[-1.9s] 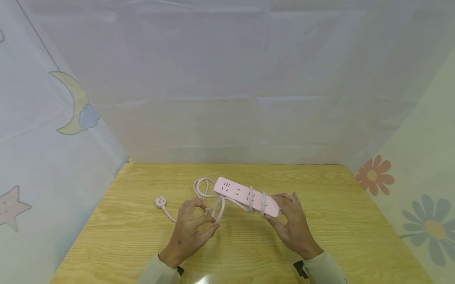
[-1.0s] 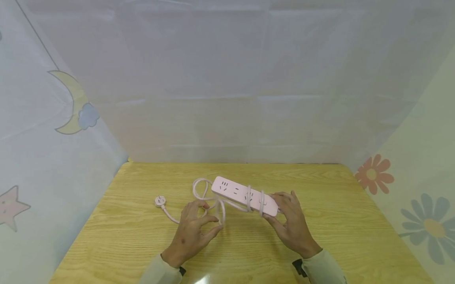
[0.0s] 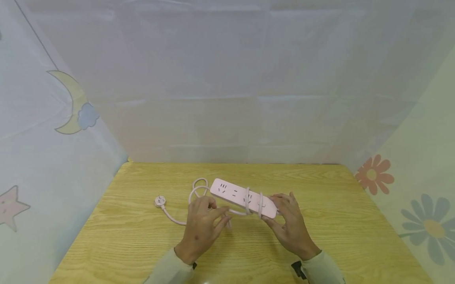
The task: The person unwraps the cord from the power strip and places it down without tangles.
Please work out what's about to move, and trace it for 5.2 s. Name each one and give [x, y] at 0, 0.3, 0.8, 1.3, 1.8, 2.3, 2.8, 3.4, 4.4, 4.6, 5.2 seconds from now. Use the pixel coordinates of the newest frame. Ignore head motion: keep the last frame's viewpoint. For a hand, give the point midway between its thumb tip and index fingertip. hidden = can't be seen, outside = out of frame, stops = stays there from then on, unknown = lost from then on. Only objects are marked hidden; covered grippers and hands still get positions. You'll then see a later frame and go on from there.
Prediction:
pink power strip with cord: [243, 198] [243, 198] [242, 199] [242, 199] [242, 202] [241, 206] [240, 210] [239, 214] [238, 218] [238, 218] [241, 213]
left hand: [235, 215] [236, 218] [239, 223] [231, 220] [227, 216] [224, 210] [216, 208] [213, 204] [207, 198] [206, 197] [204, 195]
right hand: [268, 208] [268, 208] [267, 209] [268, 210] [269, 212] [270, 214] [268, 216] [266, 220] [265, 223] [265, 222] [267, 219]

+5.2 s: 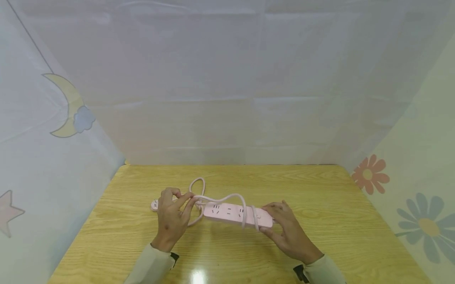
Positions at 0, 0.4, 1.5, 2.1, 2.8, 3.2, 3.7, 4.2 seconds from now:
pink power strip with cord: [237, 215] [243, 208] [249, 198] [250, 197] [249, 196] [249, 196] [247, 198] [246, 200]
left hand: [200, 198] [200, 201] [212, 216] [215, 222] [216, 227] [216, 227] [214, 224] [211, 217]
right hand: [263, 221] [267, 216] [274, 209] [274, 209] [273, 208] stops

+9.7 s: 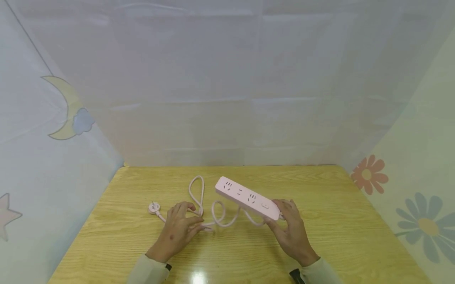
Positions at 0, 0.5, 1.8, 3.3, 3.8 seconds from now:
pink power strip with cord: [247, 198] [256, 192] [267, 198] [271, 203] [271, 205]
right hand: [272, 211] [279, 208] [286, 208] [288, 217] [287, 222]

